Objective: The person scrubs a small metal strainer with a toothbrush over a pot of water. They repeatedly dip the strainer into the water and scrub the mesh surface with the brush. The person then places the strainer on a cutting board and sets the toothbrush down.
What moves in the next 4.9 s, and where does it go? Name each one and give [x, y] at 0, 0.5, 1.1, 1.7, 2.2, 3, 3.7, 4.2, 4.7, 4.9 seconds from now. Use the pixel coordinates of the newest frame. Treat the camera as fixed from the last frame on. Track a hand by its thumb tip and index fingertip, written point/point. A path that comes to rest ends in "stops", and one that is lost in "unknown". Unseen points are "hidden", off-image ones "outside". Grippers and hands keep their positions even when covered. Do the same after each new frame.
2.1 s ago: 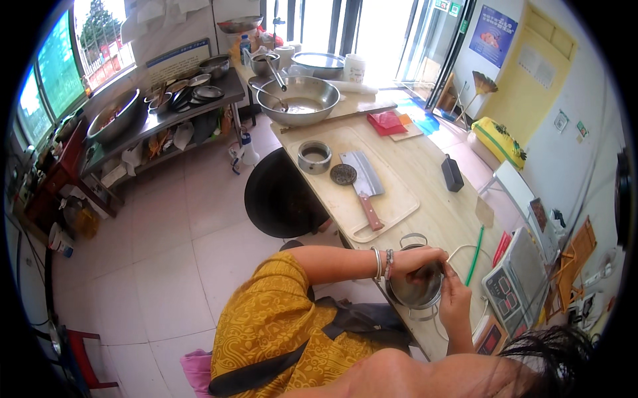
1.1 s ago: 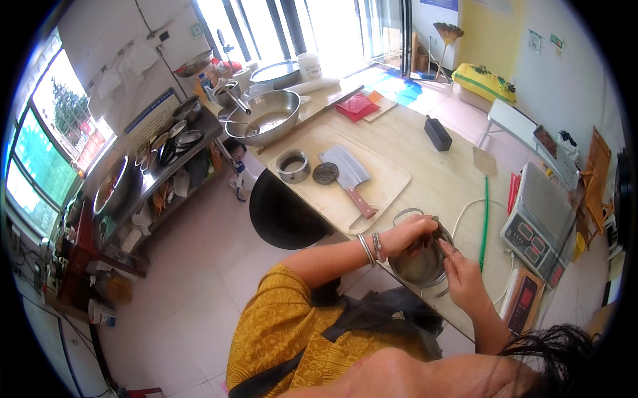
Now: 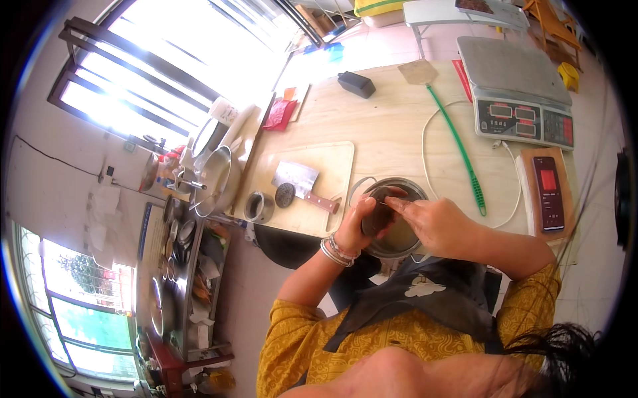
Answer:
round dark metal strainer disc: [377, 215] [377, 214] [373, 220] [395, 202] [396, 211] [396, 201] [383, 217] [375, 220] [374, 223] [382, 207]
thin metal pick with wooden handle: [393, 204] [393, 205] [388, 209] [410, 205] [410, 198] [419, 198] [392, 208] [387, 212] [386, 214] [389, 217]
left hand: [368, 196]/[399, 192] [357, 190]/[408, 197] [347, 192]/[400, 203] [405, 215]/[402, 185] [398, 190]/[415, 202] [406, 201]/[409, 202] [366, 190]/[409, 199] [348, 194]/[400, 206] [354, 201]/[404, 207] [384, 220]/[403, 196]
right hand: [412, 223]/[389, 200] [415, 223]/[393, 199] [411, 226]/[385, 200] [414, 214]/[403, 208] [422, 206]/[403, 192] [424, 209]/[410, 200] [408, 219]/[386, 203] [410, 226]/[383, 203] [409, 237]/[387, 207] [411, 234]/[388, 213]

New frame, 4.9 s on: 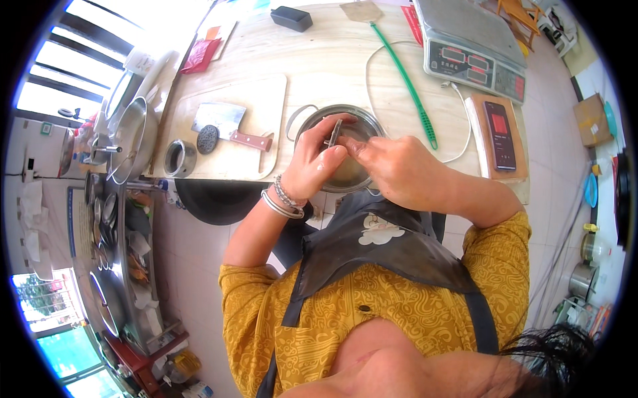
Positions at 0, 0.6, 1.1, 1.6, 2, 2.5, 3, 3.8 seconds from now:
round dark metal strainer disc: [334, 134] [324, 146] [340, 134] [324, 145] [327, 148] [334, 134] [329, 149] [342, 134]
thin metal pick with wooden handle: [343, 145] [340, 140] [348, 144] [343, 140] [341, 141] [351, 149] [341, 143] [357, 151]
left hand: [341, 147]/[354, 124] [300, 116]/[361, 131] [337, 139]/[358, 126] [301, 113]/[359, 128] [303, 115]/[363, 132] [333, 133]/[349, 122] [303, 115]/[364, 133] [350, 141]/[356, 123]

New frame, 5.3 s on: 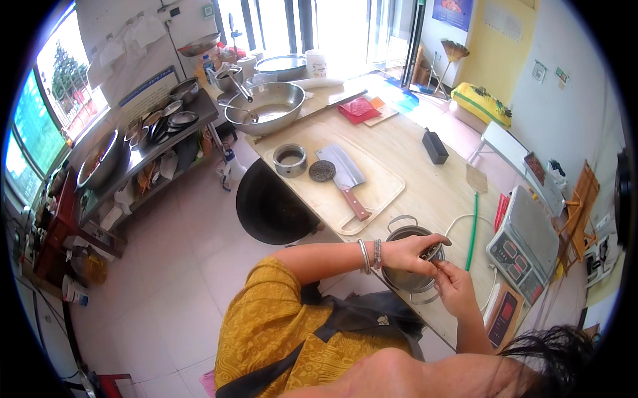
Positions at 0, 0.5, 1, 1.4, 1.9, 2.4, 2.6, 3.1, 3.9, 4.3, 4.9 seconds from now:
round dark metal strainer disc: [432, 252] [433, 237] [413, 244] [412, 247] [415, 251] [412, 243] [413, 248] [414, 253] [414, 255] [414, 256] [419, 246]
thin metal pick with wooden handle: [439, 265] [447, 259] [431, 249] [425, 247] [424, 248] [431, 257] [426, 250] [423, 250] [425, 254] [425, 255] [433, 260]
left hand: [431, 277]/[449, 242] [435, 253]/[442, 235] [410, 211]/[438, 247] [409, 214]/[438, 249] [417, 226]/[436, 252] [421, 239]/[431, 244] [416, 218]/[437, 252] [411, 221]/[435, 252] [413, 221]/[438, 256] [418, 229]/[437, 260] [421, 260]/[432, 234]
right hand: [435, 273]/[429, 265] [448, 269]/[444, 254] [433, 268]/[431, 243] [421, 273]/[431, 243] [428, 280]/[431, 247] [432, 274]/[430, 254] [429, 273]/[432, 245] [426, 277]/[431, 244] [427, 281]/[434, 248] [428, 283]/[434, 254] [437, 279]/[437, 260]

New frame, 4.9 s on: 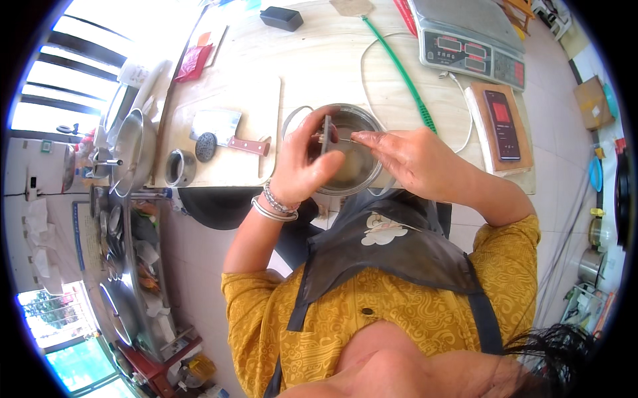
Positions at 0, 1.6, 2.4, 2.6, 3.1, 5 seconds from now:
round dark metal strainer disc: [326, 137] [342, 150] [345, 155] [349, 162] hidden hidden
thin metal pick with wooden handle: [355, 140] [355, 153] hidden hidden [372, 146] [381, 139]
left hand: [341, 153]/[332, 109] [358, 166]/[323, 119] [350, 170]/[325, 146] [343, 173]/[329, 152] [351, 163]/[342, 155] [353, 155]/[352, 144]
right hand: [380, 155]/[358, 136] [371, 165]/[361, 153] [374, 146]/[370, 139] [372, 145]/[370, 140] [380, 149]/[378, 143] [387, 140]/[386, 130]

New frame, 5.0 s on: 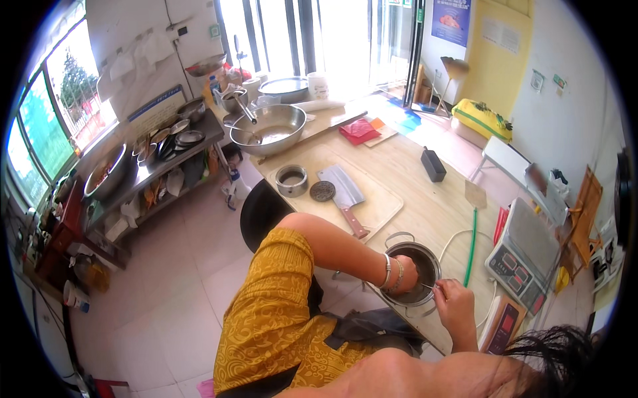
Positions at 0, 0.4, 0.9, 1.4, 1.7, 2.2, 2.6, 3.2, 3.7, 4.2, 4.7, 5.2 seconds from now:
thin metal pick with wooden handle: [433, 288] [430, 288] [430, 290] [432, 285] [439, 277] [433, 272] [424, 267] [420, 265] [421, 265] [421, 273] stops
left hand: [398, 287]/[402, 280] [394, 290]/[411, 275] [396, 289]/[411, 273] [398, 282]/[394, 279] [414, 271]/[406, 270] [405, 226]/[428, 244] [405, 238]/[427, 254] [408, 236]/[431, 264] [399, 231]/[431, 267] [423, 275]/[427, 260] [420, 271]/[431, 266] [420, 276]/[427, 260]
right hand: [436, 290]/[439, 284] [432, 291]/[435, 286] [431, 291]/[435, 286] [436, 286]/[438, 282] [444, 280]/[444, 277] [431, 279]/[432, 270] [427, 284]/[427, 264] [420, 287]/[422, 260] [421, 286]/[424, 259] [427, 293]/[425, 267] stops

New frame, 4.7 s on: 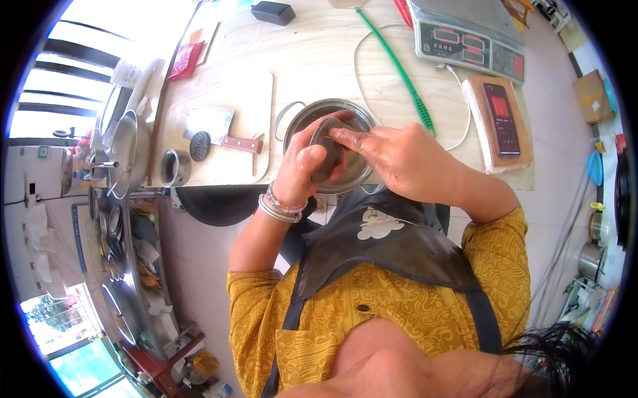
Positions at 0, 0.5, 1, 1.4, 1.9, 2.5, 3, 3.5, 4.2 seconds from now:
round dark metal strainer disc: [327, 147] [333, 137] [317, 146] [317, 149] [334, 135] [322, 147] [336, 129] [322, 146] [310, 138]
thin metal pick with wooden handle: [339, 138] [345, 140] [331, 131] [331, 133] [351, 144] [334, 133] [350, 139] [335, 136] [339, 140]
left hand: [327, 151]/[349, 117] [340, 149]/[342, 112] [278, 119]/[350, 122] [280, 119]/[351, 123] [346, 153]/[340, 109] [290, 115]/[355, 123] [339, 139]/[344, 115] [295, 118]/[357, 125] [287, 111]/[343, 117]
right hand: [372, 154]/[342, 134] [370, 155]/[341, 134] [361, 151]/[328, 122] [362, 151]/[328, 123] [367, 155]/[340, 134] [363, 153]/[334, 123] [367, 154]/[342, 131] [362, 153]/[333, 126] [368, 160]/[341, 132]

